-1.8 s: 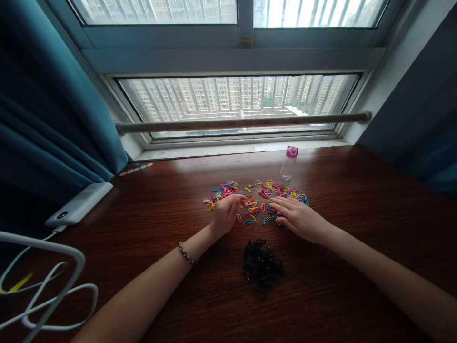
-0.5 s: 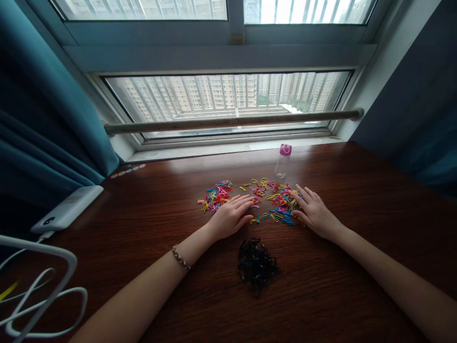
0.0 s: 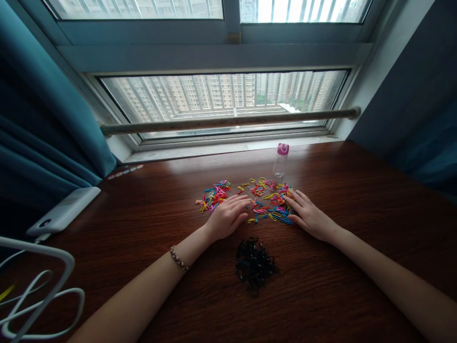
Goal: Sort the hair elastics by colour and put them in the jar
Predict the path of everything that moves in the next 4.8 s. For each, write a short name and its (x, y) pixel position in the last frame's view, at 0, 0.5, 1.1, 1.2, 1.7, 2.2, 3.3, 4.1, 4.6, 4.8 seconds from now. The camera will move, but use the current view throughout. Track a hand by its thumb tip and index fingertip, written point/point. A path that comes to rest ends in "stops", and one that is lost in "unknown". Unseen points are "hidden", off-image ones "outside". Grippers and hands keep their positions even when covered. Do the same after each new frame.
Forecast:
left hand: (246, 215)/(253, 203) (206, 185)/(208, 179) (220, 190)/(219, 181) (232, 197)/(228, 185) (256, 225)/(258, 203) (255, 224)/(258, 202) (255, 222)/(252, 200) (259, 229)/(259, 207) (252, 216)/(243, 194) (248, 212)/(236, 194)
right hand: (289, 216)/(284, 198) (254, 226)/(241, 215) (264, 209)/(255, 200) (272, 206)/(263, 197) (277, 206)/(270, 199) (276, 206)/(270, 199) (277, 206)/(269, 200) (277, 206)/(269, 200) (264, 202)/(255, 194) (238, 194)/(226, 187)

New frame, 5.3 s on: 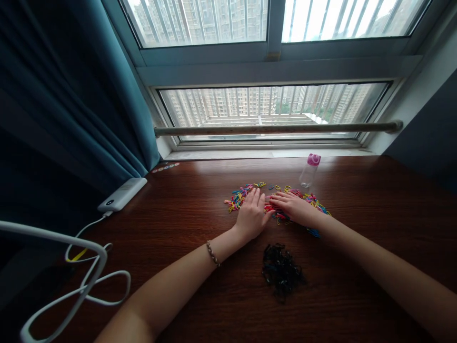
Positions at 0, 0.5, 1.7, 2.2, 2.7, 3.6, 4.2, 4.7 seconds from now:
left hand: (273, 211)/(265, 195) (279, 225)/(280, 208) (286, 236)/(288, 212) (269, 213)/(257, 197) (286, 239)/(290, 217) (255, 197)/(251, 188) (250, 190)/(248, 183) (263, 179)/(266, 181)
right hand: (282, 209)/(268, 202) (304, 212)/(292, 203) (303, 212)/(295, 205) (304, 212)/(295, 205) (304, 212)/(295, 205) (277, 202)/(276, 192) (286, 189)/(278, 185) (277, 193)/(270, 185)

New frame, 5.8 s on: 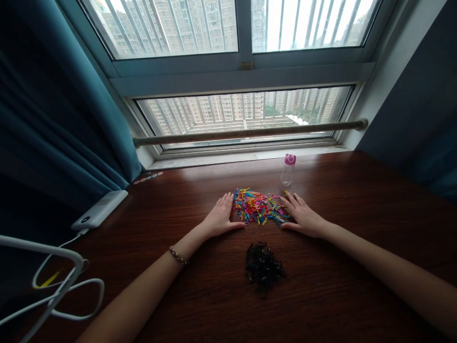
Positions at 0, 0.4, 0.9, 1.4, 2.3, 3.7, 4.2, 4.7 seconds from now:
pile of colourful hair elastics: (258, 207) (249, 203) (255, 203) (254, 202) (253, 207) stops
left hand: (242, 226)/(235, 195) (254, 216)/(249, 190) (247, 204)/(243, 189) (242, 200)/(241, 191) (236, 206)/(230, 224) (247, 253)/(247, 254) (243, 243)/(245, 243) (251, 263)/(253, 260)
right hand: (283, 226)/(281, 199) (249, 201)/(245, 191) (268, 190)/(266, 188) (264, 212)/(259, 190) (272, 252)/(262, 235) (276, 280)/(264, 266) (274, 279)/(258, 261) (286, 254)/(267, 264)

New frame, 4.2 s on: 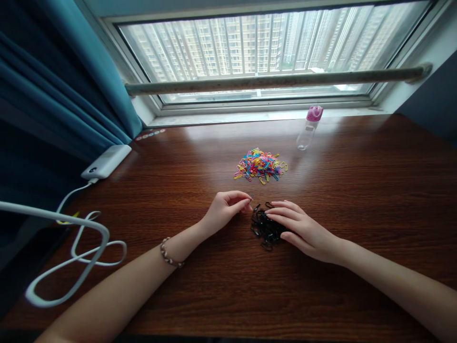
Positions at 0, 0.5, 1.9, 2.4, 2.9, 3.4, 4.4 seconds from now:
clear plastic jar: (307, 134) (307, 134) (307, 134) (306, 138) (295, 168) (301, 194) (303, 201)
pink jar lid with loop: (314, 114) (314, 114) (314, 114) (314, 119) (334, 152) (363, 180) (365, 182)
left hand: (250, 201)/(252, 202) (258, 219)/(261, 218) (251, 208)/(254, 207) (250, 205)/(253, 203) (290, 187)/(285, 158) (288, 190)/(297, 199) (288, 192)/(320, 209)
right hand: (282, 236)/(266, 218) (300, 214)/(277, 222) (328, 124)/(335, 116) (305, 129)/(306, 116) (308, 152)/(321, 149) (339, 184)/(330, 173) (350, 174)/(355, 172)

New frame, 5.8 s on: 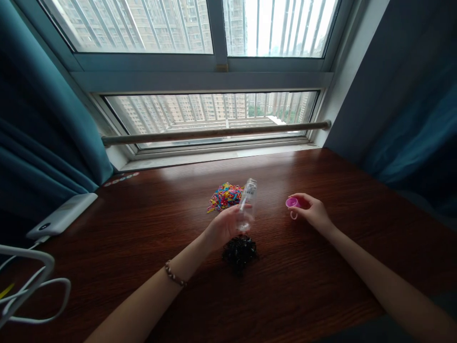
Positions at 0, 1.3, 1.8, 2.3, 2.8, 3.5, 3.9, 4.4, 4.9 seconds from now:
pile of black hair elastics: (240, 252) (240, 252) (240, 252) (240, 252) (234, 255) (230, 262) (228, 274) stops
clear plastic jar: (247, 205) (284, 215) (283, 213) (278, 218) stops
pink jar lid with loop: (292, 203) (305, 208) (302, 211) stops
left hand: (239, 209)/(252, 207) (283, 233)/(280, 218) (287, 230)/(280, 214) (230, 239)/(231, 236) (230, 252)/(236, 251) (229, 251)/(235, 245) (243, 251)/(246, 235) (242, 240)/(247, 237) (242, 246)/(245, 241)
right hand: (291, 208)/(292, 197) (303, 215)/(297, 195) (305, 214)/(303, 187) (272, 271)/(276, 266) (240, 256)/(240, 250) (242, 245)/(241, 242) (244, 245)/(240, 242) (249, 241)/(242, 235) (243, 246)/(238, 241)

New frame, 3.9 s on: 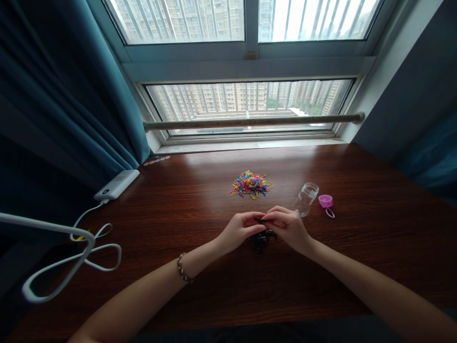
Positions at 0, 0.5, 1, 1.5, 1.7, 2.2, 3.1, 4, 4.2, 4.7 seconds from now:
small bunch of black hair elastics: (261, 221) (266, 217) (260, 220) (262, 222) (261, 220) (260, 219) (281, 208) (308, 188) (298, 211) (298, 211)
left hand: (265, 229)/(268, 217) (265, 219)/(268, 218) (265, 225)/(266, 222) (262, 217)/(267, 219) (262, 219)/(268, 223) (261, 219)/(258, 218) (259, 216)/(261, 214) (256, 213)/(257, 212) (256, 213)/(257, 212) (252, 222)/(253, 215)
right hand: (267, 224)/(262, 221) (271, 221)/(265, 215) (266, 225)/(261, 220) (270, 223)/(265, 223) (270, 224)/(264, 224) (265, 226)/(261, 221) (288, 208)/(291, 208) (311, 187)/(308, 187) (311, 184)/(310, 188) (307, 187)/(307, 189)

